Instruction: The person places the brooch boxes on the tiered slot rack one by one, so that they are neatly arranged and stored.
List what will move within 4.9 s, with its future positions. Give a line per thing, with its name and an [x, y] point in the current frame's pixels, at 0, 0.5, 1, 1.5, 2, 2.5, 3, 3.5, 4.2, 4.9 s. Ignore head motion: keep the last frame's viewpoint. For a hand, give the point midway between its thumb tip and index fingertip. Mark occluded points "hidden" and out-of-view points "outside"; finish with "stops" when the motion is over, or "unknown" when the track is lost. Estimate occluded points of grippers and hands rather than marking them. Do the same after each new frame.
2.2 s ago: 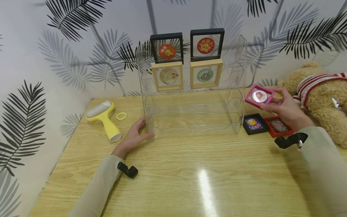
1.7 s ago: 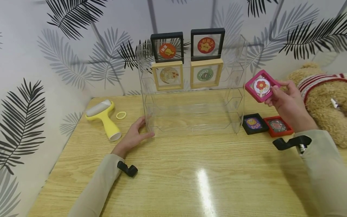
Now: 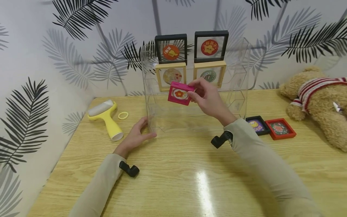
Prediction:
pink brooch box: [181, 94] [173, 106] stops
black brooch box with purple badge: [256, 125] [256, 125] [256, 125] [256, 125] [256, 125] [256, 125] [258, 113] [281, 97] [234, 89] [212, 95]
right hand: [188, 91] [180, 102] [217, 100] [252, 105] [251, 123] [251, 123] [253, 111] [276, 96] [232, 91] [212, 95]

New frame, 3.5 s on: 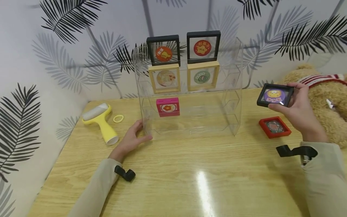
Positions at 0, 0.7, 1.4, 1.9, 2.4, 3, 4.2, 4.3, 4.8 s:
black brooch box with purple badge: [275, 96] [228, 90] [207, 96] [204, 102] [201, 105] stops
right hand: [270, 95] [226, 92] [207, 95] [202, 97] [206, 99] [237, 99] [270, 119] [273, 119] [271, 123]

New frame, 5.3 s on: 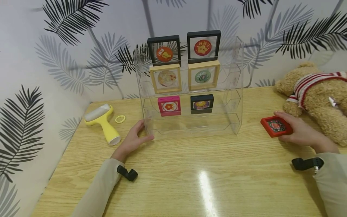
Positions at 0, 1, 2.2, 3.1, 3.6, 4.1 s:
red brooch box: [277, 126] [271, 116] [247, 116] [190, 116] [174, 127] [173, 129]
right hand: [269, 124] [267, 118] [255, 108] [198, 112] [180, 122] [184, 123]

